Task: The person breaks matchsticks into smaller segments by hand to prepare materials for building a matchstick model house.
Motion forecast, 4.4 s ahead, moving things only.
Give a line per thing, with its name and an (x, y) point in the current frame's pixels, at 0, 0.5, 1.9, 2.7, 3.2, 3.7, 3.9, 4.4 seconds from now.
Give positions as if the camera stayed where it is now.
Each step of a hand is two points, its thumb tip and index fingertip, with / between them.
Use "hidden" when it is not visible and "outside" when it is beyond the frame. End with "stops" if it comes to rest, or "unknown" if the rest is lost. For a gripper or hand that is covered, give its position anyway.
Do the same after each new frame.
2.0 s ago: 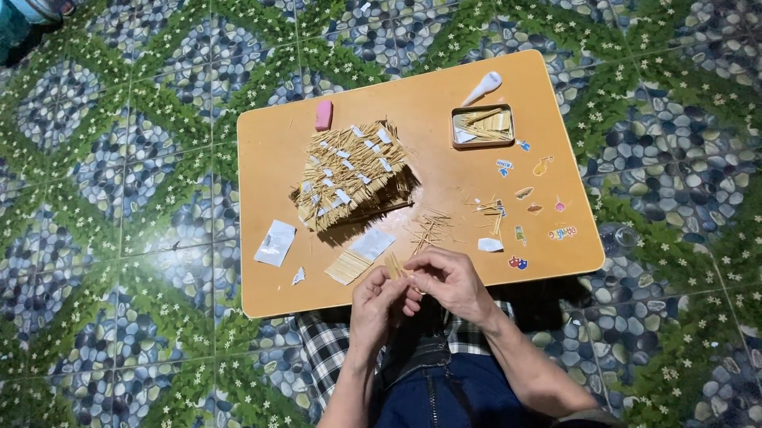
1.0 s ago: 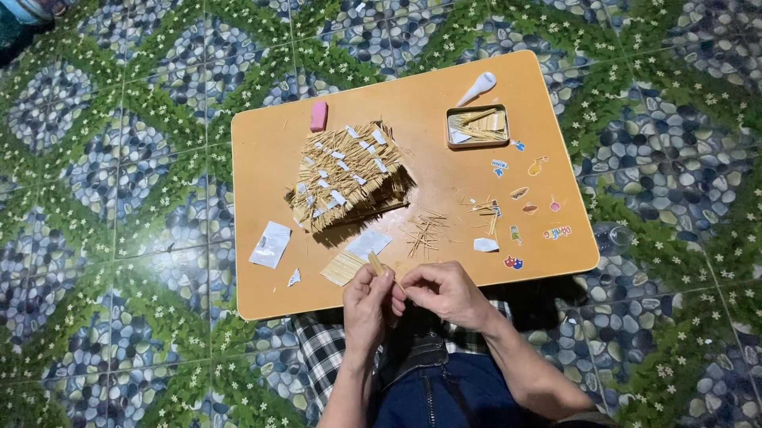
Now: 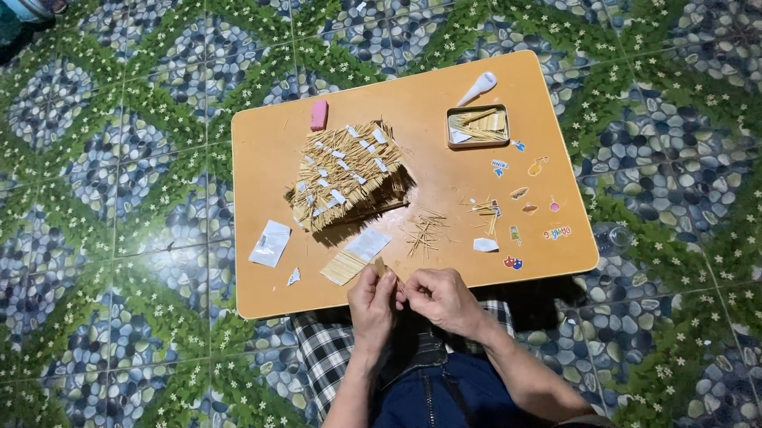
small bundle of thin wooden sticks: (381, 269) (385, 262) (405, 272) (385, 275) (391, 275) (400, 279) (399, 278) (386, 272)
left hand: (392, 275)/(394, 280) (393, 267)/(398, 274) (408, 284)/(412, 280) (389, 281)/(394, 279) (394, 278)/(394, 274) (397, 285)/(402, 281) (396, 284)/(400, 281) (388, 275)/(390, 276)
right hand: (411, 297)/(414, 300) (433, 244)/(442, 253) (413, 267)/(414, 270) (415, 267)/(417, 272) (406, 252)/(407, 257) (406, 269)/(409, 274) (405, 272)/(408, 276) (424, 230)/(430, 235)

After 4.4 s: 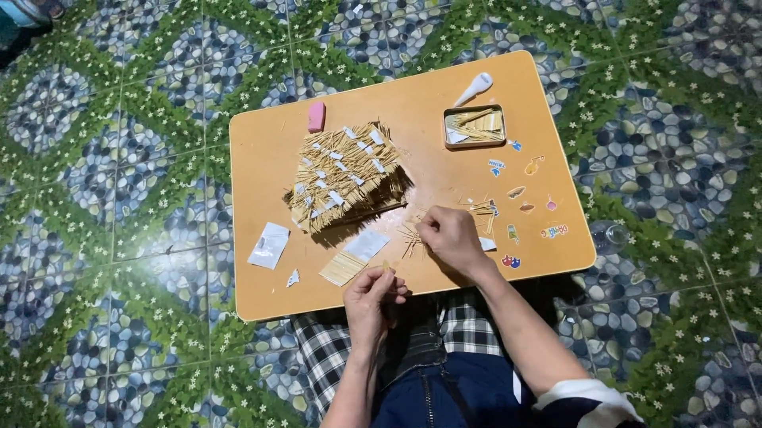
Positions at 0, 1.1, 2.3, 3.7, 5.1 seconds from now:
small bundle of thin wooden sticks: (386, 269) (400, 274) (400, 278) (393, 268) (401, 274)
left hand: (388, 271)/(390, 272) (401, 284)/(402, 275) (397, 282)/(399, 281) (394, 272)/(395, 275) (406, 281)/(400, 280)
right hand: (423, 226)/(429, 231) (410, 269)/(411, 275) (410, 284)/(411, 288) (431, 239)/(436, 244) (416, 255)/(422, 260)

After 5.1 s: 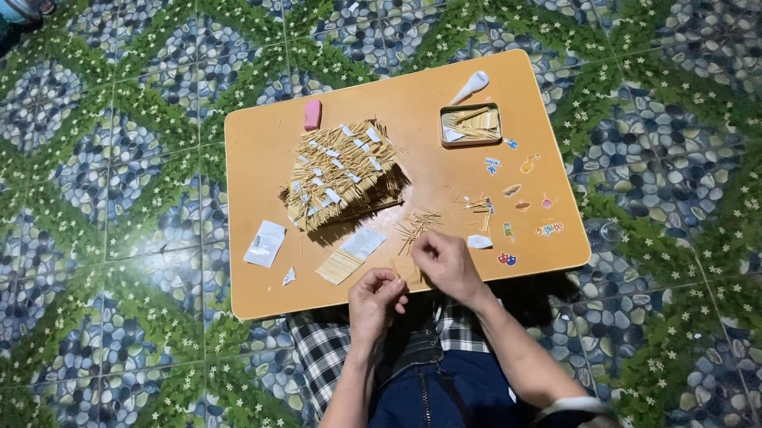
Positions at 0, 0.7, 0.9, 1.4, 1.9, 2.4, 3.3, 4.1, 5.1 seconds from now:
small bundle of thin wooden sticks: (395, 272) (405, 280) (404, 279) (396, 275) (407, 281) (411, 284) (403, 274) (396, 271) (388, 272)
left hand: (401, 279)/(395, 278) (404, 282)/(400, 282) (402, 287)/(402, 282) (388, 283)/(389, 277) (401, 288)/(402, 283) (409, 294)/(410, 292) (397, 282)/(398, 277) (396, 273)/(394, 272) (389, 279)/(389, 278)
right hand: (411, 253)/(416, 258) (406, 271)/(405, 276) (407, 273)/(409, 278) (404, 289)/(401, 287) (416, 296)/(416, 298) (416, 301)/(420, 304) (411, 268)/(406, 265) (428, 243)/(419, 244) (418, 244)/(413, 245)

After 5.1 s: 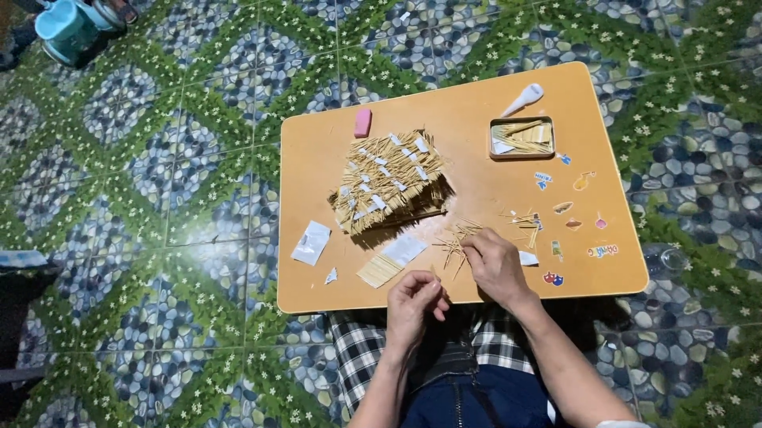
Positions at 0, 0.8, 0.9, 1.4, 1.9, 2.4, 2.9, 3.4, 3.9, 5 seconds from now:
small bundle of thin wooden sticks: (435, 275) (450, 289) (448, 289) (447, 291) (437, 291) (421, 278) (444, 291) (439, 289) (440, 282) (447, 294)
left hand: (436, 281)/(435, 281) (448, 291)/(446, 288) (446, 293)/(444, 290) (443, 297)/(445, 291) (436, 297)/(438, 295) (417, 281)/(418, 277) (437, 294)/(441, 292) (432, 296)/(433, 290) (433, 291)/(433, 269) (444, 299)/(449, 295)
right hand: (467, 249)/(462, 249) (448, 282)/(447, 290) (446, 285)/(445, 293) (449, 282)/(449, 283) (444, 290)/(445, 294) (456, 273)/(458, 278) (449, 282)/(448, 286) (448, 284)/(448, 286) (451, 280)/(449, 281) (454, 290)/(455, 291)

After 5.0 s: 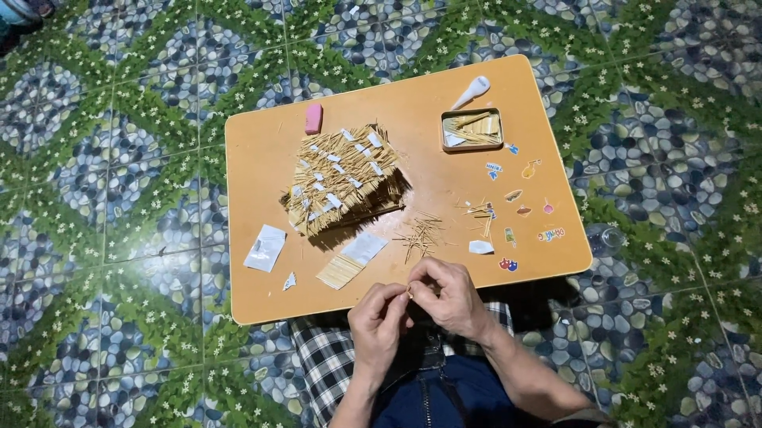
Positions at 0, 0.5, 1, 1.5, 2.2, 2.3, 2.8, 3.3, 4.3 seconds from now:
left hand: (406, 297)/(410, 293) (407, 299)/(411, 293) (402, 290)/(405, 283) (385, 277)/(386, 270) (407, 286)/(405, 272) (397, 281)/(401, 272) (406, 290)/(399, 267) (363, 273)/(356, 263) (369, 276)/(354, 258)
right hand: (415, 287)/(416, 288) (417, 290)/(415, 292) (440, 281)/(429, 285) (435, 258)/(436, 265) (417, 269)/(416, 274) (419, 260)/(424, 268) (408, 278)/(399, 268) (422, 234)/(433, 248) (418, 237)/(415, 239)

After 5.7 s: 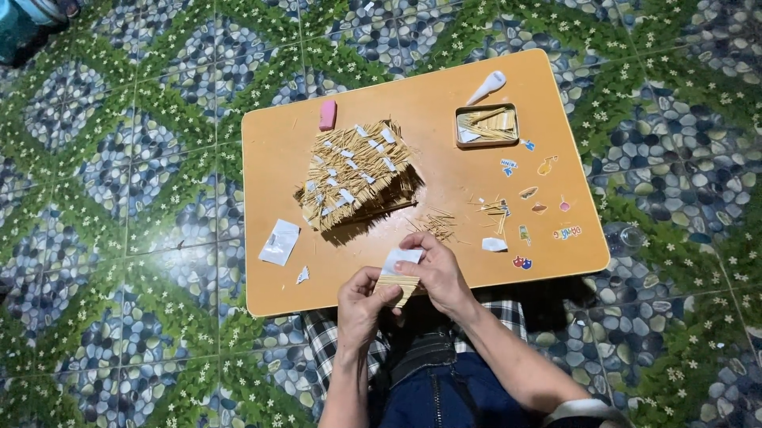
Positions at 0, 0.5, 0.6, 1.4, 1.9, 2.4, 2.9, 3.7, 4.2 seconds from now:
clear plastic packet of sticks: (399, 275) (394, 273) (397, 274) (391, 298) (390, 269) (363, 244) (353, 248) stops
small bundle of thin wooden sticks: hidden hidden hidden (387, 279) (394, 282) (397, 254) (394, 262) (396, 263) (404, 270)
left hand: (399, 287)/(393, 279) (393, 285)/(376, 260) (397, 287)/(374, 247) (392, 289)/(388, 277) (400, 288)/(397, 281) (367, 258)/(365, 251) (405, 269)/(405, 259) (402, 270)/(402, 265) (409, 275)/(409, 273)
right hand: (390, 269)/(400, 246) (403, 277)/(402, 275) (402, 275)/(405, 275) (401, 276)/(406, 282) (399, 285)/(409, 290) (407, 262)/(408, 267) (400, 271)/(401, 271) (427, 248)/(429, 249) (414, 264)/(412, 268)

